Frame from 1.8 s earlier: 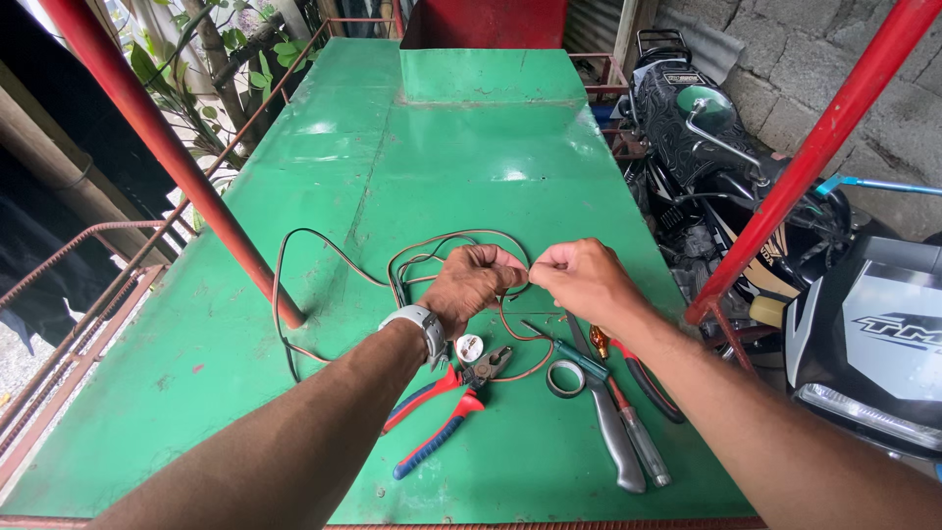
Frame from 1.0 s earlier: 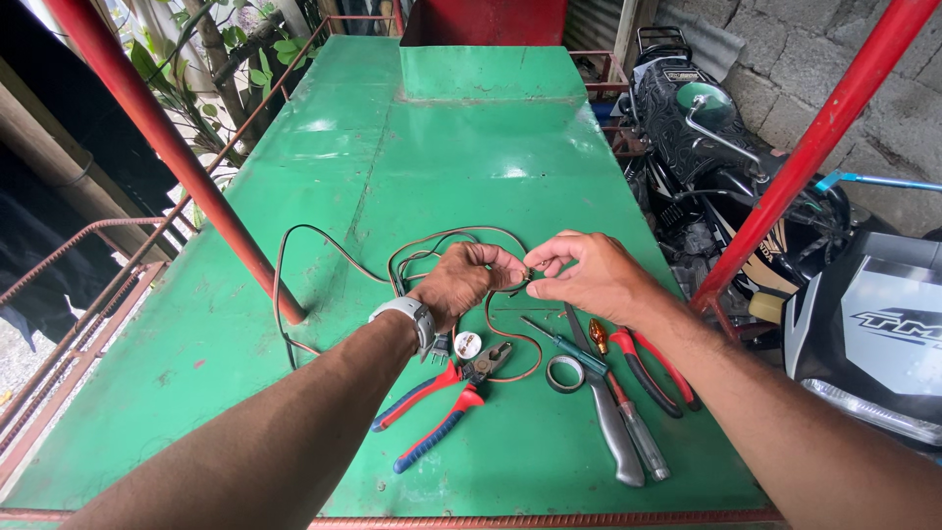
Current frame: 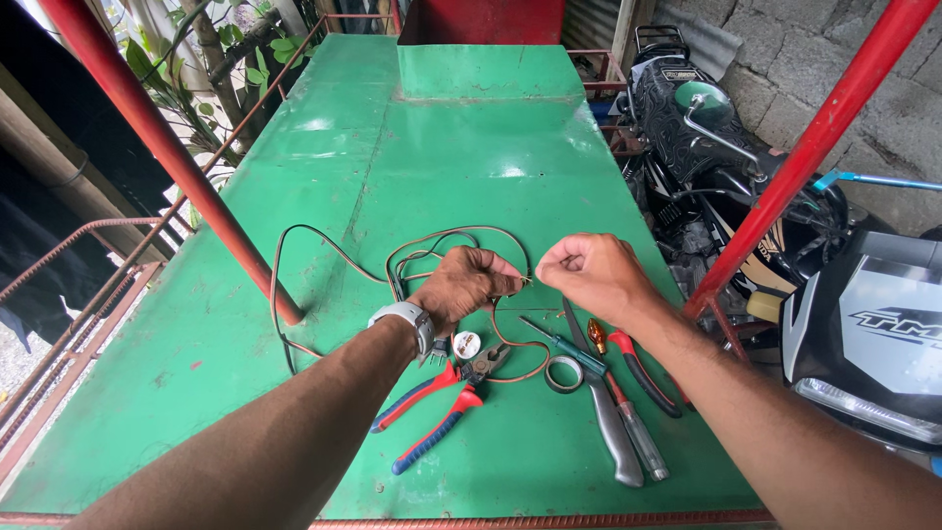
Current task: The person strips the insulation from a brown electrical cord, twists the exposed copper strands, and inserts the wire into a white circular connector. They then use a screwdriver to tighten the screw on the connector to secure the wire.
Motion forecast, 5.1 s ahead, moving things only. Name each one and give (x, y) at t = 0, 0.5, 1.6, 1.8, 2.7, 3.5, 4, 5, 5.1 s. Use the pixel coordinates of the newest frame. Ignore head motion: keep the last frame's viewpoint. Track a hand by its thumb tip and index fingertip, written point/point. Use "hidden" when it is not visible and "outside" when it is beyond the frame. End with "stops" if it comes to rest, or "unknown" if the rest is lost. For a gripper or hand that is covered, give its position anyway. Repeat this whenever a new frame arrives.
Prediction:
right hand: (543, 270)/(549, 271) (525, 287)/(534, 278) (547, 252)/(541, 250) (538, 261)/(532, 260) (555, 266)/(546, 263) (530, 287)/(535, 261) (536, 275)/(540, 270) (544, 287)/(539, 259) (543, 291)/(539, 258)

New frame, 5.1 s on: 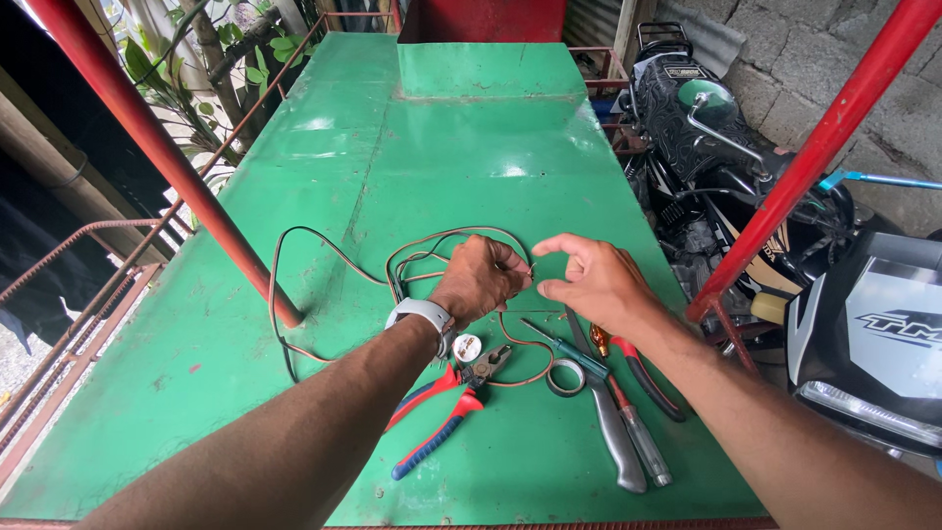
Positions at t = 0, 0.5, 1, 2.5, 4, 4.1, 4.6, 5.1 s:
right hand: (546, 292)/(541, 259) (549, 281)/(547, 272) (552, 283)/(561, 289) (545, 281)/(549, 285) (563, 264)/(553, 260) (563, 263)/(555, 259) (565, 278)/(565, 266) (560, 277)/(558, 272)

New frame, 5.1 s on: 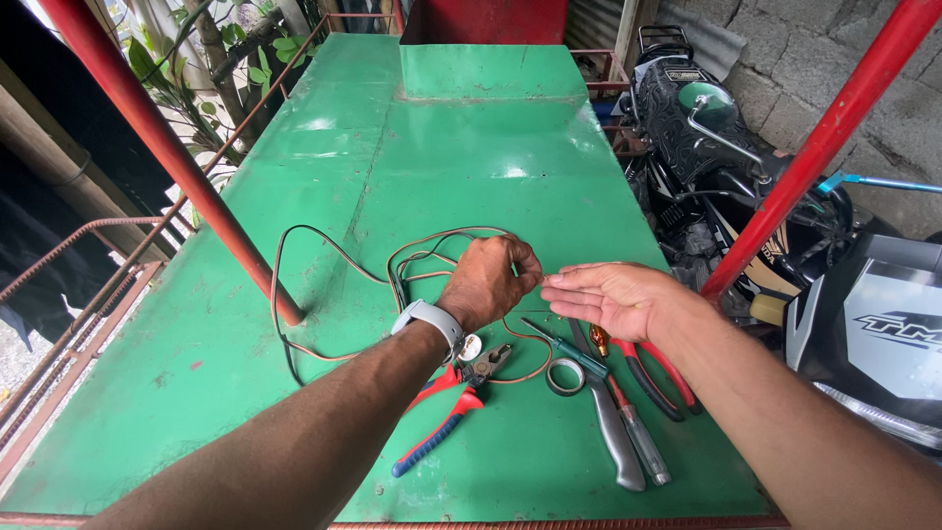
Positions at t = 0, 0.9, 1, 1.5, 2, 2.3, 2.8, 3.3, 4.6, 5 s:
left hand: (532, 282)/(532, 278) (549, 290)/(546, 282) (550, 293)/(547, 285) (552, 301)/(556, 287) (543, 286)/(544, 280) (539, 278)/(541, 273) (544, 280)/(542, 276) (537, 283)/(533, 280) (548, 283)/(544, 279) (543, 284)/(540, 276)
right hand: (561, 278)/(559, 273) (564, 283)/(555, 283) (565, 287)/(557, 286) (568, 294)/(559, 292) (567, 280)/(555, 275) (562, 271)/(553, 268) (559, 272)/(556, 262) (550, 282)/(546, 257) (556, 273)/(560, 252) (556, 272)/(562, 248)

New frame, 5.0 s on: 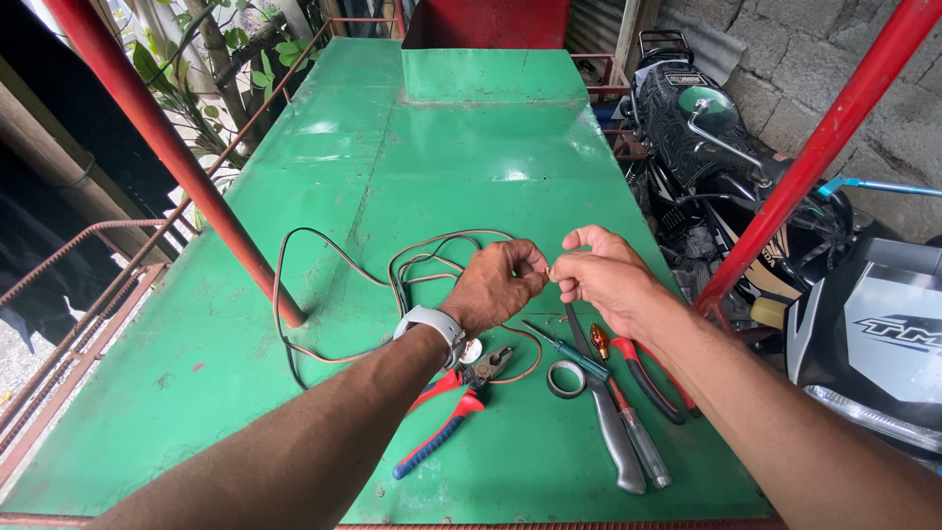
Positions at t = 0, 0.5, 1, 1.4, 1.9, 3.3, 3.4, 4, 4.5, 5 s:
left hand: (543, 282)/(539, 274) (533, 261)/(531, 280) (531, 266)/(547, 307) (533, 270)/(535, 282) (538, 275)/(534, 272) (534, 267)/(533, 266) (533, 267)/(534, 265) (542, 264)/(539, 263) (540, 270)/(541, 264) (547, 273)/(553, 248)
right hand: (556, 270)/(561, 247) (552, 269)/(557, 252) (543, 270)/(551, 256) (547, 273)/(555, 257) (547, 276)/(557, 256) (555, 267)/(552, 261) (546, 276)/(550, 259) (549, 265)/(553, 261) (551, 270)/(559, 269) (554, 263)/(555, 270)

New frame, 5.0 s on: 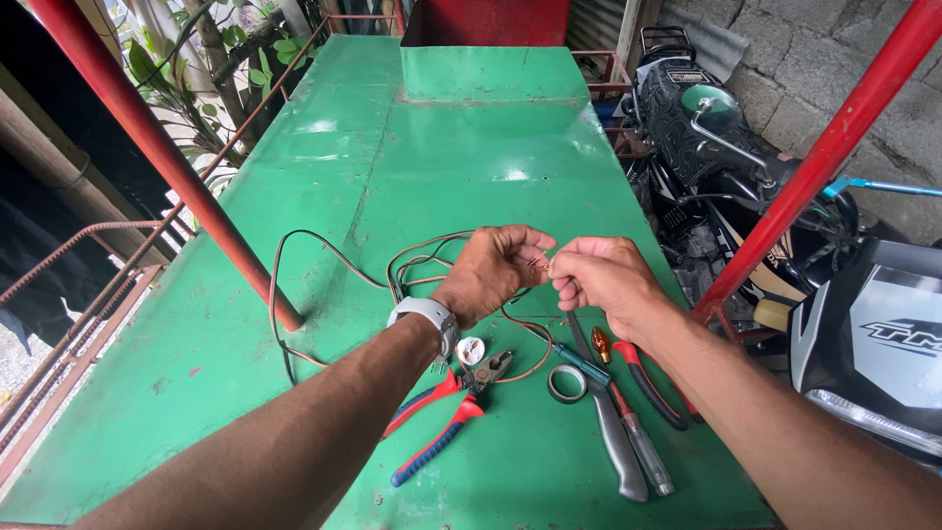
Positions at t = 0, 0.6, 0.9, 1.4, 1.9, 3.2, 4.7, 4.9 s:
left hand: (547, 277)/(553, 252) (544, 281)/(544, 272) (545, 282)/(542, 276) (540, 284)/(540, 278) (540, 265)/(535, 261) (536, 269)/(526, 256) (542, 282)/(541, 262) (533, 274)/(529, 253)
right hand: (554, 266)/(555, 274) (555, 276)/(555, 276) (555, 277)/(552, 276) (553, 277)/(564, 277) (547, 271)/(548, 280) (544, 284)/(551, 277) stops

